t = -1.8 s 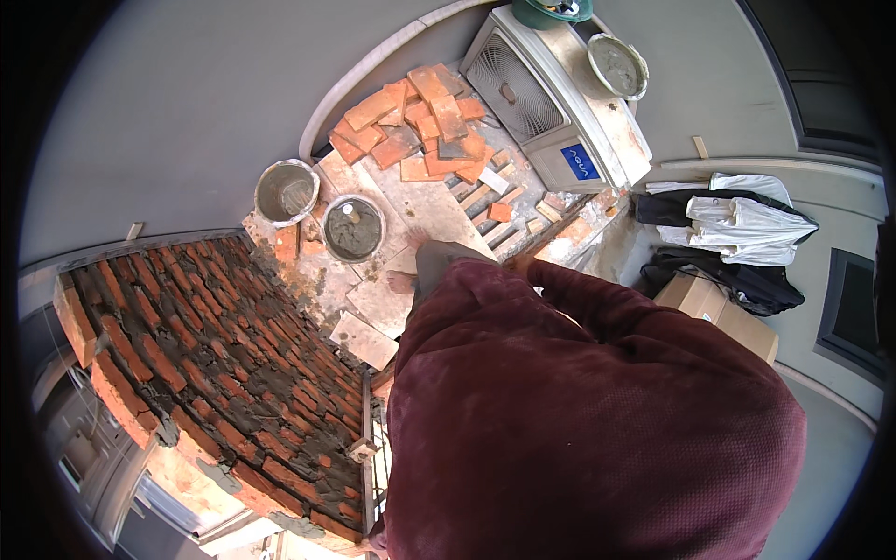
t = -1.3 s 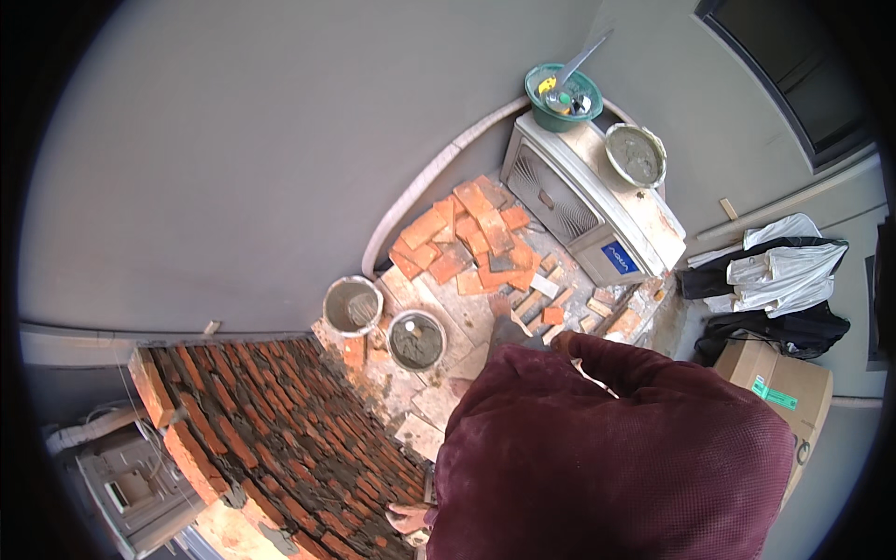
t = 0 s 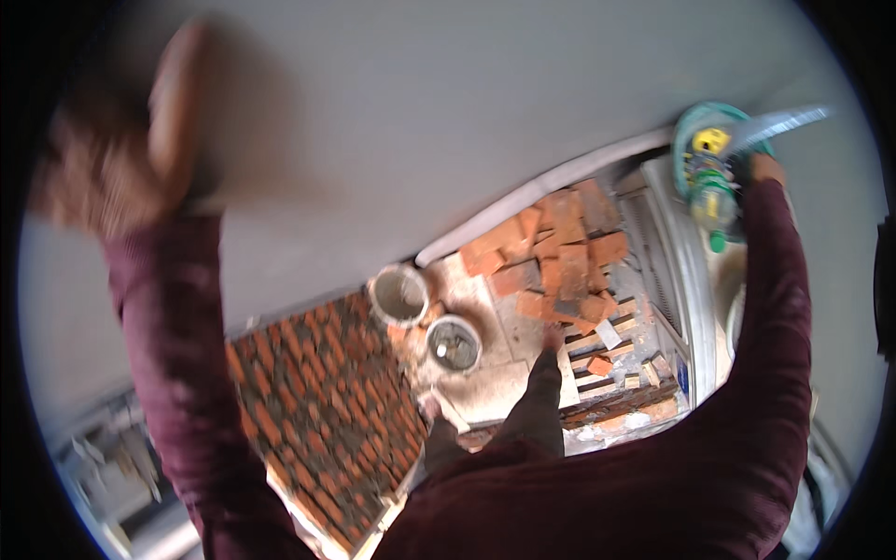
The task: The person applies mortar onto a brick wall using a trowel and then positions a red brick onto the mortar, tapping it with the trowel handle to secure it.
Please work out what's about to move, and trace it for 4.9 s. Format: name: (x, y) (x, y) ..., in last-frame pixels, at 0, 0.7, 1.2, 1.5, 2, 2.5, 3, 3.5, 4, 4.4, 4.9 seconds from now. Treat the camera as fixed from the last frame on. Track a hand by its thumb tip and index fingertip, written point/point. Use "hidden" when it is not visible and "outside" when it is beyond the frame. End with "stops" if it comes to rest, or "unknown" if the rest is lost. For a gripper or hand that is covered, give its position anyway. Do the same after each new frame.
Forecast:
steel nail: hidden (446, 448) (330, 513) (282, 528) (264, 541) (320, 526) (335, 519) (343, 513) stops
right hand: (763, 161)/(766, 162) (436, 445)/(430, 436) (323, 514)/(323, 508) (287, 531)/(286, 524) (263, 540)/(265, 539) (320, 521)/(316, 521) (338, 520)/(339, 519) (342, 517)/(345, 514) (346, 518)/(346, 516) (349, 516)/(348, 512) (339, 516)/(342, 516)

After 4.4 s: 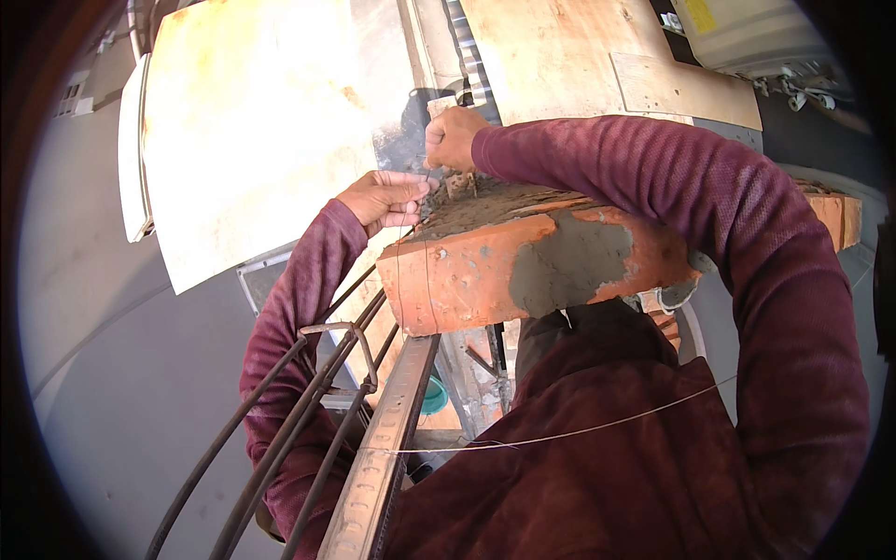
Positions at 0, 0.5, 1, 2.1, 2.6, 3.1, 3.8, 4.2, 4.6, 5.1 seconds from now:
steel nail: (445, 166) (435, 163) (433, 149) (441, 151) (438, 151) (350, 43) (446, 161) (435, 171) (442, 194) (417, 167)
thin dark tie wire: (427, 204) (424, 202) (425, 198) (428, 191) (427, 199) (420, 219) (416, 203) (413, 192) (428, 206) (419, 201)
left hand: (423, 191)/(432, 186) (425, 186)/(436, 182) (425, 181)/(434, 179) (425, 164)/(435, 169) (422, 164)/(432, 166) (428, 175)/(434, 159) (419, 173)/(403, 170) (427, 189)/(424, 182) (434, 209)/(429, 203) (435, 210)/(442, 200)
right hand: (426, 166)/(435, 160) (444, 154)/(434, 154) (445, 151)/(437, 140) (441, 142)/(435, 142) (441, 179)/(454, 191) (367, 131)/(368, 150) (431, 198)/(432, 200) (456, 183)/(449, 178) (460, 187)/(453, 178) (419, 176)/(419, 175)

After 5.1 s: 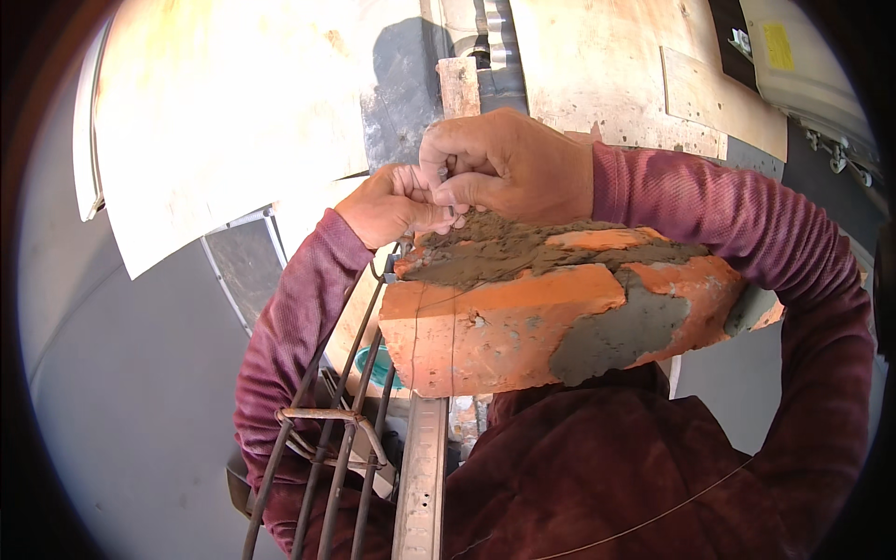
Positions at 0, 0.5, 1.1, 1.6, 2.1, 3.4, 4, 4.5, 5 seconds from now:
steel nail: (444, 172) hidden hidden (447, 198) (445, 192) hidden hidden (448, 208) (402, 148)
thin dark tie wire: (449, 232) (447, 239) (448, 237) (449, 232) (448, 230) (448, 246) (448, 244) (446, 229) (414, 202)
left hand: (450, 216)/(458, 203) (451, 220)/(464, 211) (438, 207)/(452, 197) (396, 195)/(403, 174) (359, 417)/(346, 403) (486, 400)/(475, 352) (491, 397)/(473, 353) (485, 414)/(472, 370) (283, 271)/(282, 232)
right hand: (446, 187)/(446, 184) (453, 204)/(449, 206) (448, 205)/(451, 204) (444, 192)/(454, 192) (445, 198)/(452, 197) (461, 222)/(455, 212) (451, 215)/(449, 206) (440, 188)/(443, 183) (409, 158)/(409, 155)

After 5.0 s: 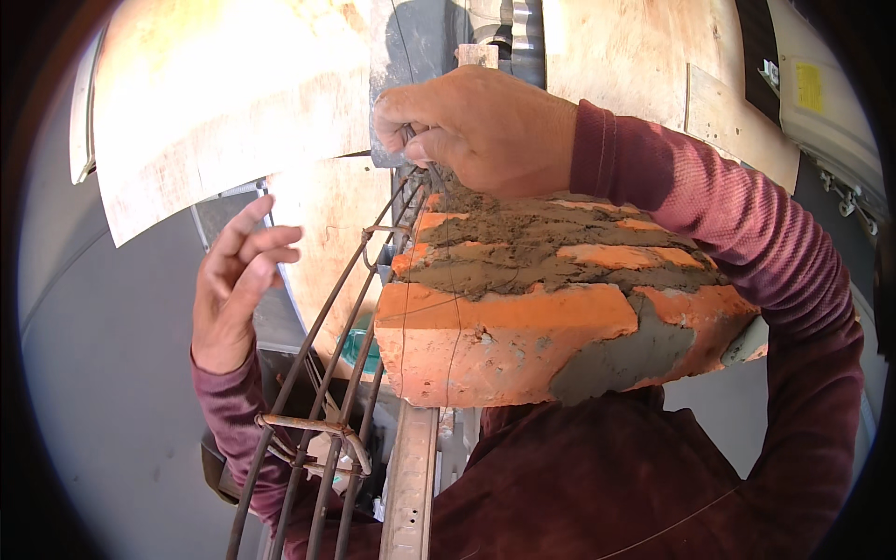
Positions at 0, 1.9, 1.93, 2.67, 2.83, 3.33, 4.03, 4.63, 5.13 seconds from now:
steel nail: (410, 136) hidden hidden hidden hidden hidden hidden hidden (516, 164)
thin dark tie wire: (419, 197) (420, 247) (419, 247) (411, 257) (407, 264) (416, 239) (422, 197) (424, 204) (433, 195)
left hand: (266, 264)/(268, 218) (425, 204)/(444, 187) (424, 205)/(443, 188) (406, 207)/(428, 178) (401, 200)/(426, 168) (414, 202)/(441, 160) (435, 198)/(435, 183) (426, 198)/(430, 200) (434, 201)/(431, 200)
right hand: (418, 147)/(418, 144) (452, 218)/(452, 214) (455, 219)/(453, 215) (430, 224)/(427, 225) (432, 228)/(443, 219) (425, 197)/(428, 179) (439, 154)/(458, 173) (448, 194)/(466, 207) (473, 132)/(463, 147)

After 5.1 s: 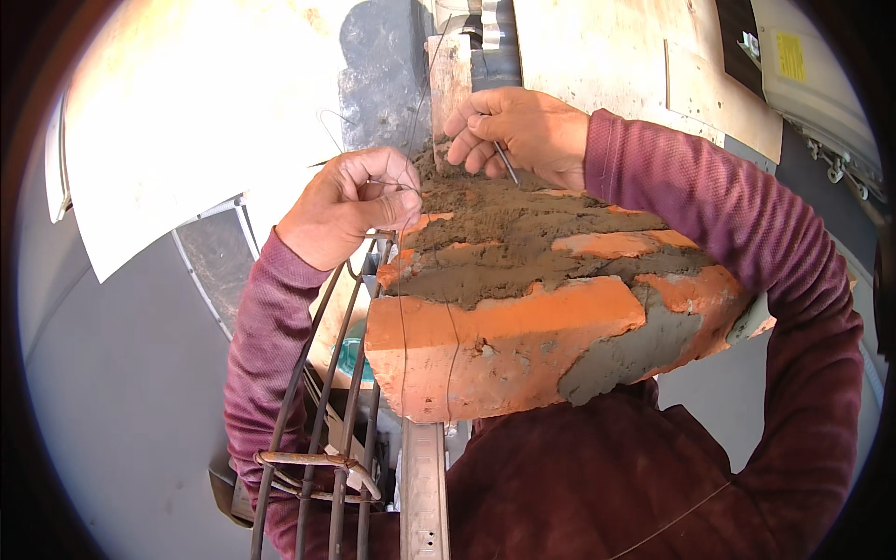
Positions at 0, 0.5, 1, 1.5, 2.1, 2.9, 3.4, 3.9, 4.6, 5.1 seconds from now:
steel nail: (501, 154) (436, 186) (439, 205) (446, 204) (441, 217) stops
left hand: (417, 199)/(414, 198) (407, 189)/(396, 194) (409, 190)/(400, 191) (412, 190)/(404, 190) (414, 188)/(405, 189) (423, 185)/(421, 186) (425, 192)/(425, 187) (419, 193)/(416, 194) stops
right hand: (453, 123)/(444, 140) (415, 163)/(416, 183) (417, 179)/(421, 191) (429, 188)/(425, 190) (422, 198)/(426, 204) (429, 208)/(439, 208) (427, 214)/(443, 210) (428, 216)/(443, 213) (421, 225)/(426, 220) (423, 232)/(442, 226)

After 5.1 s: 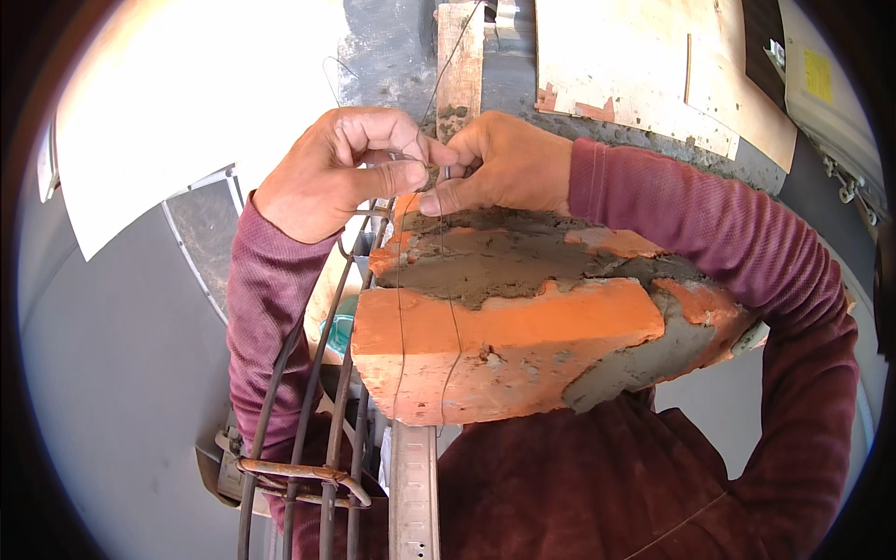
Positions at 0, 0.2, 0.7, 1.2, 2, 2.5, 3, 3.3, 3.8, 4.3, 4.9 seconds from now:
right hand: (424, 212)/(445, 206) (426, 202)/(446, 200) (427, 214)/(443, 205) (432, 210)/(436, 199) (428, 209)/(442, 204) (431, 215)/(447, 209) (425, 208)/(440, 206) (477, 181)/(480, 175) (445, 132)/(450, 126) (442, 161)/(449, 150) (453, 175)/(472, 167)

